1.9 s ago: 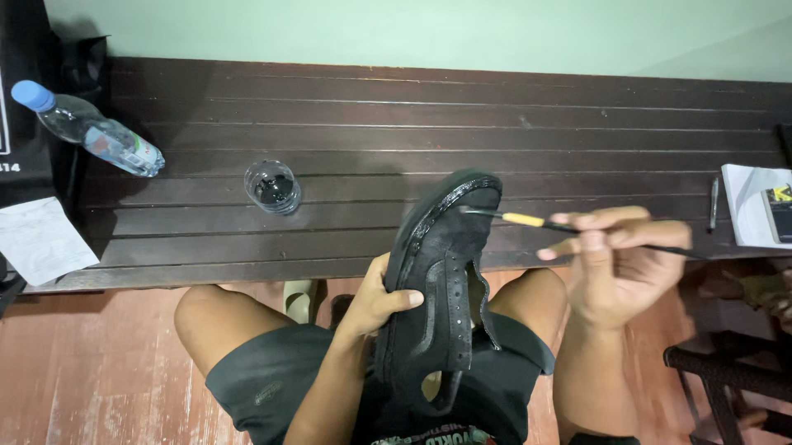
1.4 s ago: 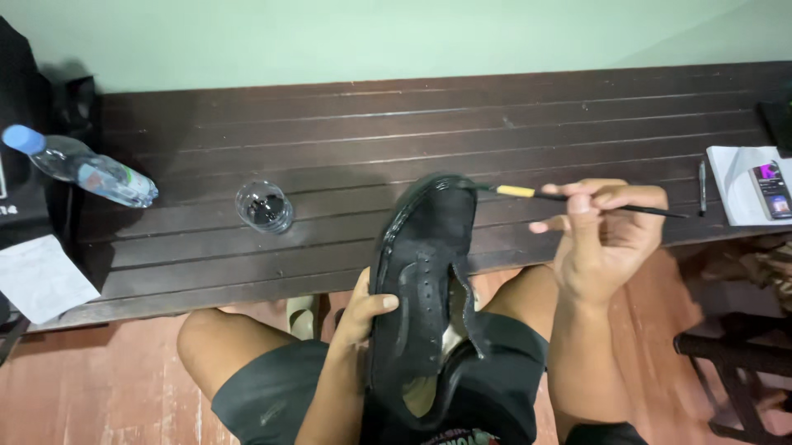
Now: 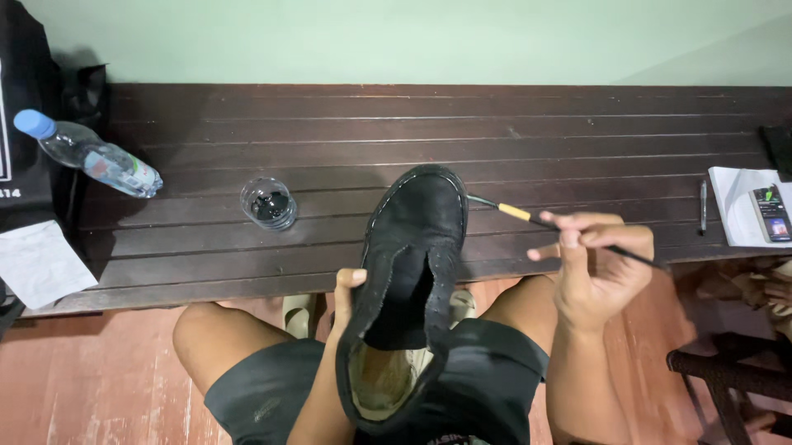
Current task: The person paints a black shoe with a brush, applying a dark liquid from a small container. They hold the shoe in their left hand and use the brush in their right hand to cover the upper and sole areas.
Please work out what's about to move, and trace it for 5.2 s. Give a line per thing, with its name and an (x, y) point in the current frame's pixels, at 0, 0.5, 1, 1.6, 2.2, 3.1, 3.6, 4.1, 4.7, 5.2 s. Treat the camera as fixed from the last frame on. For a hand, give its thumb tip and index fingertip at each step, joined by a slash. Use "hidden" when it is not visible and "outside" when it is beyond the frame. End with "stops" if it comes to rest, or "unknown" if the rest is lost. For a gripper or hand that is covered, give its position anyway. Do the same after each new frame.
black laceless sneaker: (402, 290) (394, 287) (381, 285) (379, 284) (386, 280) (386, 249) (348, 249) (288, 265) (214, 264) (75, 338)
thin black paintbrush with yellow band: (553, 226) (550, 243) (539, 258) (521, 305) (521, 280) (588, 249) (569, 240) (547, 219) (423, 214) (279, 197)
left hand: (361, 283)/(380, 266) (350, 277)/(371, 262) (350, 274)/(374, 261) (348, 267)/(374, 256) (366, 252)/(401, 239) (368, 263)/(371, 248) (347, 270)/(350, 242) (227, 284)/(262, 243) (215, 311)/(203, 274) (70, 371)/(83, 321)
right hand: (569, 228)/(586, 239) (561, 241)/(579, 252) (553, 264)/(575, 271) (535, 310)/(557, 318) (534, 292)/(554, 301) (603, 268)/(626, 287) (589, 271)/(599, 272) (571, 230)/(558, 231) (434, 224)/(441, 220) (290, 197)/(288, 195)

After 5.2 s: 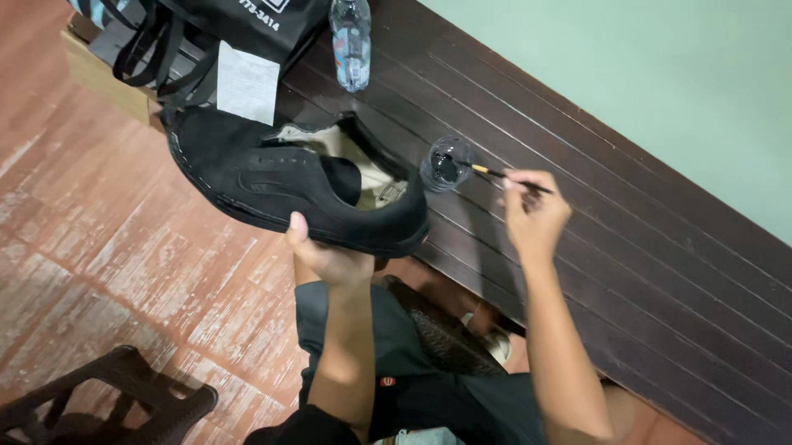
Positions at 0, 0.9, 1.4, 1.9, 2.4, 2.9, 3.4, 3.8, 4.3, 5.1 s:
black laceless sneaker: (297, 185) (319, 176) (367, 176) (461, 213) (569, 306) (586, 318) (590, 321) stops
thin black paintbrush with yellow band: (501, 176) (470, 162) (470, 163) (603, 200) (779, 389) (737, 393) (737, 392) (734, 394) (728, 391) (754, 392)
left hand: (284, 211)/(304, 174) (323, 200)/(340, 179) (373, 203)/(365, 183) (456, 242)/(448, 203) (546, 336)/(542, 291) (567, 352)/(563, 289) (569, 354)/(568, 290) (572, 354)/(570, 284) (575, 353)/(574, 284) (581, 352)/(578, 280)
right hand: (509, 182)/(512, 180) (473, 167)/(472, 163) (472, 167)/(472, 164) (622, 208)/(635, 213) outside (778, 424)/outside (778, 422)/outside (772, 422)/outside (761, 417)/outside outside

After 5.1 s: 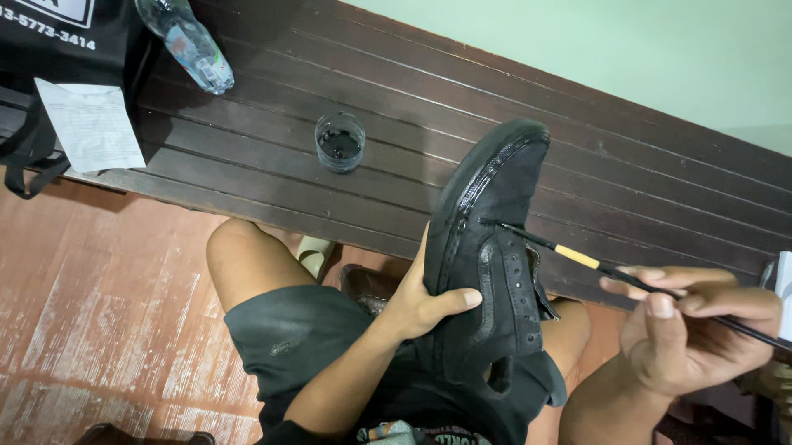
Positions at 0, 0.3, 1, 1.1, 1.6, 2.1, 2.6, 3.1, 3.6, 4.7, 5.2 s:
black laceless sneaker: (485, 257) (488, 258) (485, 256) (485, 257) (478, 254) (486, 265) (487, 277) (489, 281) (488, 282) (487, 277) (483, 274)
thin black paintbrush with yellow band: (629, 279) (626, 279) (629, 275) (624, 273) (645, 281) (635, 265) (645, 274) (654, 251) (650, 254) (655, 263) (654, 274)
left hand: (477, 293)/(465, 222) (481, 294)/(467, 224) (481, 294)/(465, 224) (481, 293)/(466, 225) (471, 299)/(458, 221) (483, 304)/(470, 221) (479, 311)/(478, 225) (479, 315)/(477, 224) (479, 316)/(480, 227) (482, 312)/(481, 229) (480, 306)/(475, 224)
right hand: (660, 290)/(696, 303) (648, 288)/(685, 302) (654, 281)/(690, 294) (642, 277)/(680, 290) (684, 283)/(711, 291) (658, 269)/(689, 277) (676, 281)/(712, 284) (676, 263)/(713, 258) (672, 258)/(709, 255) (667, 267)/(704, 273) (667, 270)/(699, 281)

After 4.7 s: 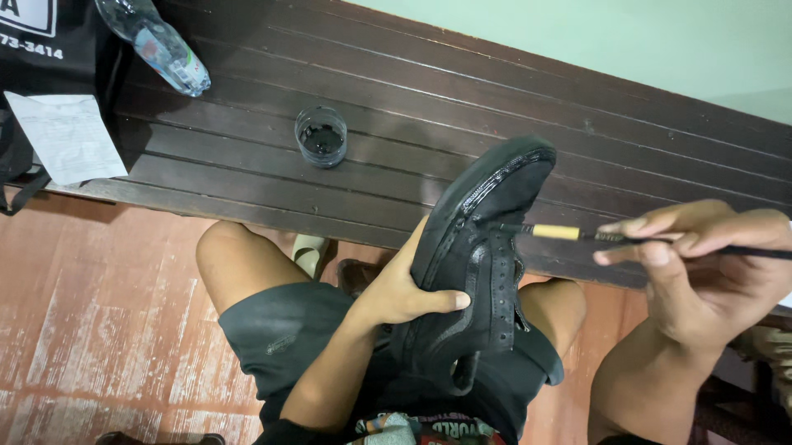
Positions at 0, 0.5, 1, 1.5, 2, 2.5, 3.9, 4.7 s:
thin black paintbrush with yellow band: (631, 239) (631, 249) (609, 245) (619, 255) (633, 256) (645, 260) (596, 259) (563, 283)
left hand: (466, 299)/(462, 217) (464, 293)/(456, 212) (453, 289)/(448, 236) (453, 288)/(450, 234) (451, 288)/(447, 237) (452, 295)/(450, 230) (464, 286)/(453, 208) (467, 282)/(452, 213)
right hand: (642, 241)/(679, 245) (643, 244)/(674, 253) (620, 251)/(639, 266) (632, 259)/(662, 277) (645, 259)/(669, 282) (651, 268)/(686, 276) (611, 269)/(625, 283) (570, 294)/(573, 309)

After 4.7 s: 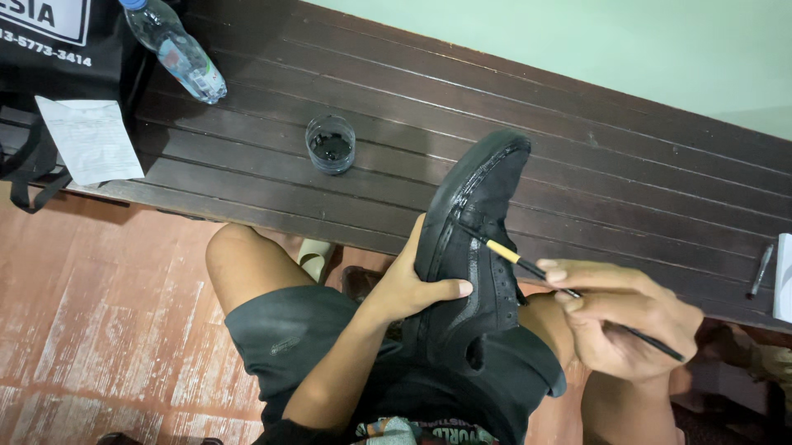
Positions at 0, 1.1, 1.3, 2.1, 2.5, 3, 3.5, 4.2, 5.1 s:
black laceless sneaker: (469, 255) (475, 261) (475, 261) (467, 259) (463, 256) (459, 220) (336, 189) (130, 258) (242, 209)
thin black paintbrush with yellow band: (559, 286) (634, 232) (593, 258) (622, 249) (637, 256) (691, 235) (579, 215) (341, 138) (388, 140)
left hand: (468, 285)/(455, 218) (471, 295)/(461, 219) (472, 295)/(463, 221) (458, 294)/(455, 225) (453, 293)/(449, 236) (434, 270)/(433, 216) (384, 240)/(350, 209) (210, 249)/(160, 232) (305, 240)/(277, 208)
right hand: (566, 296)/(569, 310) (641, 237)/(647, 260) (603, 263)/(615, 270) (634, 250)/(652, 257) (646, 255)/(667, 262) (726, 277)/(719, 254) (585, 225)/(596, 228) (348, 141)/(340, 137) (388, 140)/(382, 134)

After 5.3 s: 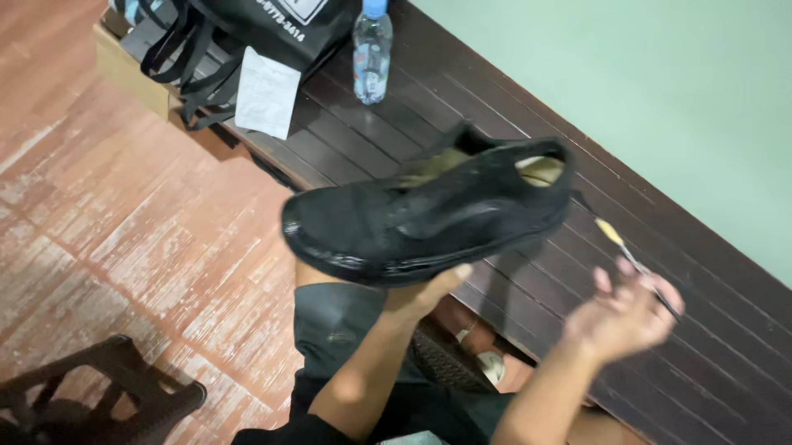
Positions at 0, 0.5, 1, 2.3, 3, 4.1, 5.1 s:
black laceless sneaker: (433, 213) (641, 275) (599, 291) (567, 286) (571, 290) (583, 302) (582, 302)
thin black paintbrush with yellow band: (627, 253) outside outside (682, 429) (674, 428) (674, 435) outside
left hand: (465, 266)/(453, 224) (649, 344)/(653, 307) (620, 356)/(606, 313) (586, 346)/(578, 318) (593, 343)/(594, 295) (595, 361)/(587, 309) (597, 363)/(587, 315)
right hand: (644, 272)/(651, 278) outside outside outside outside outside outside

